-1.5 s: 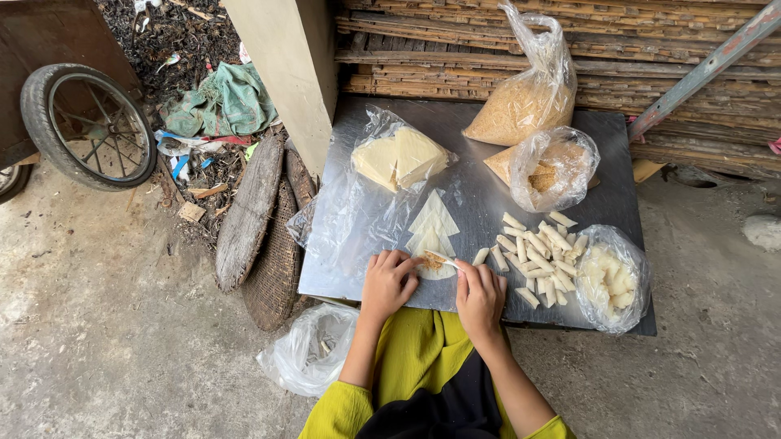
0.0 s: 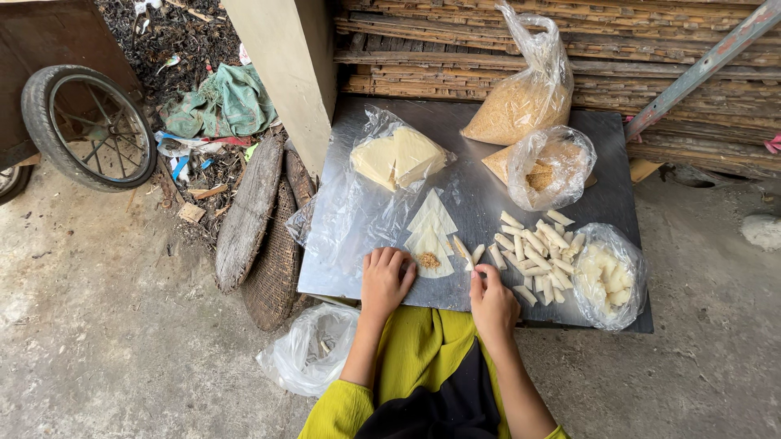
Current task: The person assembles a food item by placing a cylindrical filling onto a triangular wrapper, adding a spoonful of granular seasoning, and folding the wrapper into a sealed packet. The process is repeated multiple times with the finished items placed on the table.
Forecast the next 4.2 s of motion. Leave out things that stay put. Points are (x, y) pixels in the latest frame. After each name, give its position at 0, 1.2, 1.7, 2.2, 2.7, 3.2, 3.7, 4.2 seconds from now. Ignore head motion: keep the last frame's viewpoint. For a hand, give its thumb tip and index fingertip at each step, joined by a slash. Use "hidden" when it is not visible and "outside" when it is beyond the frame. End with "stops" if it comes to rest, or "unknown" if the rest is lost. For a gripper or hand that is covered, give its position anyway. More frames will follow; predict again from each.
left hand: (413, 265)/(406, 259) (410, 265)/(406, 259) (408, 276)/(404, 259) (409, 269)/(408, 260) (425, 272)/(423, 258) (415, 278)/(421, 265) (417, 277)/(422, 267) (413, 276)/(414, 270)
right hand: (476, 275)/(479, 270) (489, 281)/(481, 277) (488, 276)/(487, 275) (486, 278)/(491, 282) (483, 275)/(495, 273) (441, 276)/(448, 271) (429, 281)/(435, 258) (423, 289)/(428, 270)

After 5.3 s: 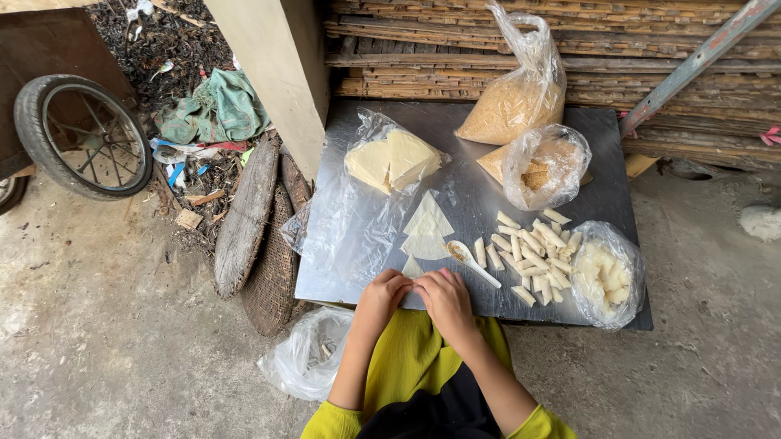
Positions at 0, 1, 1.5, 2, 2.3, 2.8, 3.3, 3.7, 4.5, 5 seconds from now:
white plastic spoon: (471, 262) (471, 262) (471, 262) (471, 262) (471, 262) (471, 262) (471, 262) (471, 262) (470, 262) (522, 224)
left hand: (409, 288)/(411, 281) (409, 281)/(409, 275) (408, 278)/(407, 272) (408, 273)/(407, 265) (409, 274)/(408, 267) (409, 275)/(406, 272) (410, 276)/(410, 269) (412, 278)/(412, 265) (409, 258)/(409, 254) (403, 254)/(398, 242)
right hand: (416, 290)/(417, 282) (416, 281)/(416, 273) (415, 277)/(416, 269) (414, 272)/(416, 264) (413, 279)/(418, 266) (414, 285)/(417, 272) (420, 280)/(420, 269) (421, 276)/(421, 263) (481, 278)/(492, 273) (536, 243)/(540, 239)

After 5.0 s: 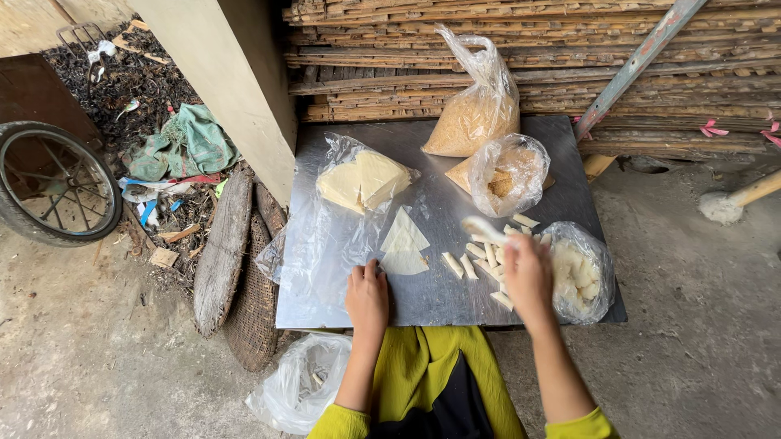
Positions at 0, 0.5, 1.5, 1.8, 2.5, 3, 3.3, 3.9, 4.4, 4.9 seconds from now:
white plastic spoon: (491, 233) (502, 193) (418, 259) (417, 260) (448, 243) stops
left hand: (381, 273)/(374, 262) (383, 274)/(383, 262) (390, 274)/(389, 271) (390, 275)/(389, 272) (396, 276)/(400, 261) (396, 278)/(401, 264) (395, 278)/(401, 263) (395, 279)/(399, 265) (394, 275)/(398, 267) (394, 272)/(396, 265)
right hand: (506, 250)/(509, 246) (510, 195)/(515, 190) (434, 269)/(434, 257) (433, 271)/(432, 258) (464, 251)/(469, 248) (464, 249)/(468, 246) (462, 252)/(470, 246) (413, 270)/(414, 265) (408, 275)/(407, 260) (402, 283)/(404, 263)

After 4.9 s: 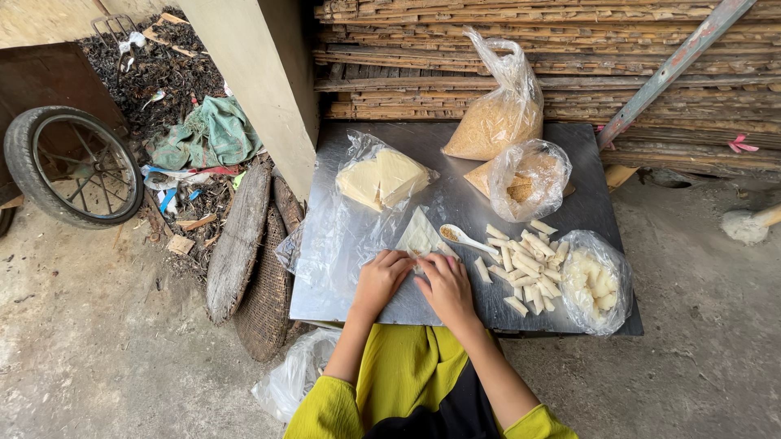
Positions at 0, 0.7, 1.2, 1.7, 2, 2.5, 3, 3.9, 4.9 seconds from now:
pale triangular wrapper: (417, 261) (415, 247) (415, 248) (414, 248) (415, 245) (414, 243) (413, 238) (413, 236) (443, 253)
left hand: (409, 269)/(412, 262) (409, 248)/(410, 246) (413, 257)/(412, 249) (411, 250)/(411, 248) (412, 252)/(413, 245) (411, 245)/(410, 241) (411, 244)/(411, 236) (407, 245)/(406, 240) (414, 252)/(411, 246)
right hand: (416, 280)/(419, 260) (419, 251)/(421, 248) (420, 249)/(421, 245) (418, 250)/(419, 243) (418, 248)/(420, 247) (423, 244)/(419, 240) (418, 243)/(418, 236) (417, 241)/(420, 224) (471, 235)/(473, 228)

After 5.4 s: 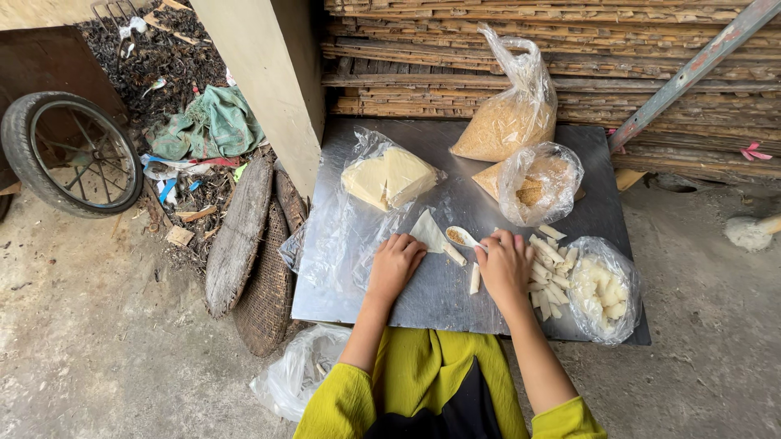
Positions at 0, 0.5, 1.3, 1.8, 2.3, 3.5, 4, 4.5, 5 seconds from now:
white plastic spoon: (471, 241) (502, 220) (536, 197) (473, 254) (432, 300) (466, 292) (475, 293) stops
pale triangular wrapper: (427, 233) (426, 224) (420, 295) stops
left hand: (424, 252)/(421, 249) (417, 238)/(415, 236) (415, 321)/(417, 309) (408, 322)/(408, 315) (403, 320)/(400, 316) (393, 314)/(390, 307) stops
right hand: (476, 248)/(484, 242) (520, 229)/(519, 232) (552, 201)/(551, 202) (493, 262)/(490, 258) (445, 300)/(443, 295) (478, 294)/(480, 294) (484, 292)/(502, 284) (480, 298)/(486, 295) (456, 308)/(463, 302)

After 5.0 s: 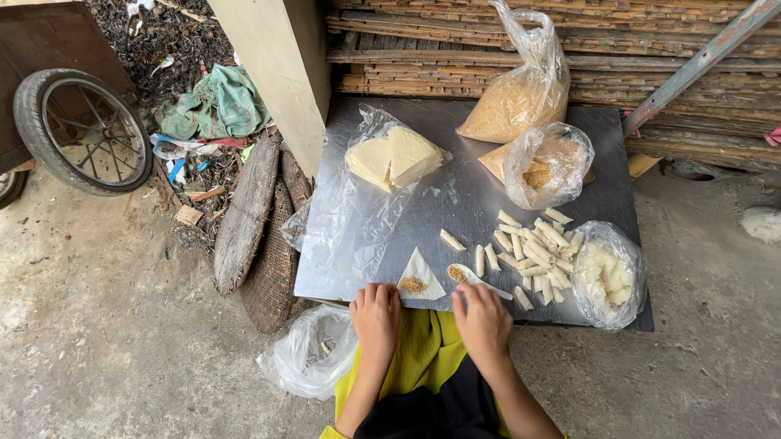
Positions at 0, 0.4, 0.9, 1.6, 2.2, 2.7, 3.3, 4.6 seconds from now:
pale triangular wrapper: (419, 278) (420, 276) (417, 276) (410, 280) (408, 278) (406, 278) (406, 277) (402, 270)
left hand: (394, 294)/(392, 289) (411, 297)/(408, 285) (406, 304)/(411, 290) (405, 286)/(403, 284) (405, 293)/(404, 286) (401, 285)/(401, 280) (401, 288)/(401, 277) (398, 278)/(398, 264)
right hand: (457, 291)/(464, 285) (434, 298)/(438, 292) (428, 296)/(430, 284) (416, 291)/(416, 284) (415, 289)/(411, 281) (408, 290)/(407, 277) (409, 287)/(409, 278) (408, 273)/(406, 260)

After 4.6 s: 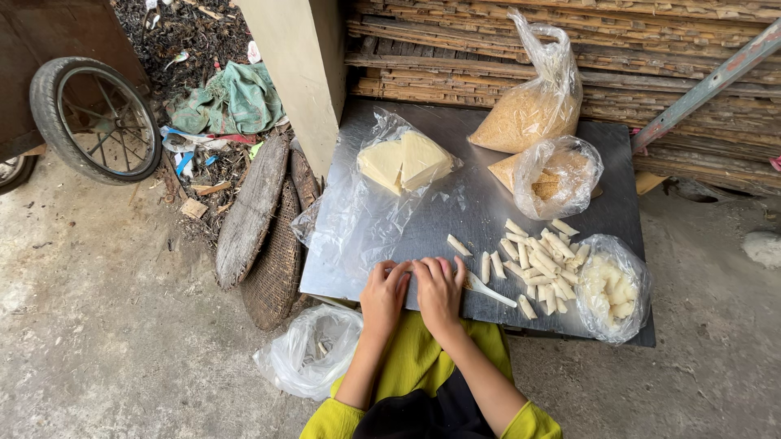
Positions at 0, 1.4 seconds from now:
left hand: (407, 276)/(407, 263) (365, 286)/(363, 275)
right hand: (417, 272)/(415, 259) (561, 276)/(571, 259)

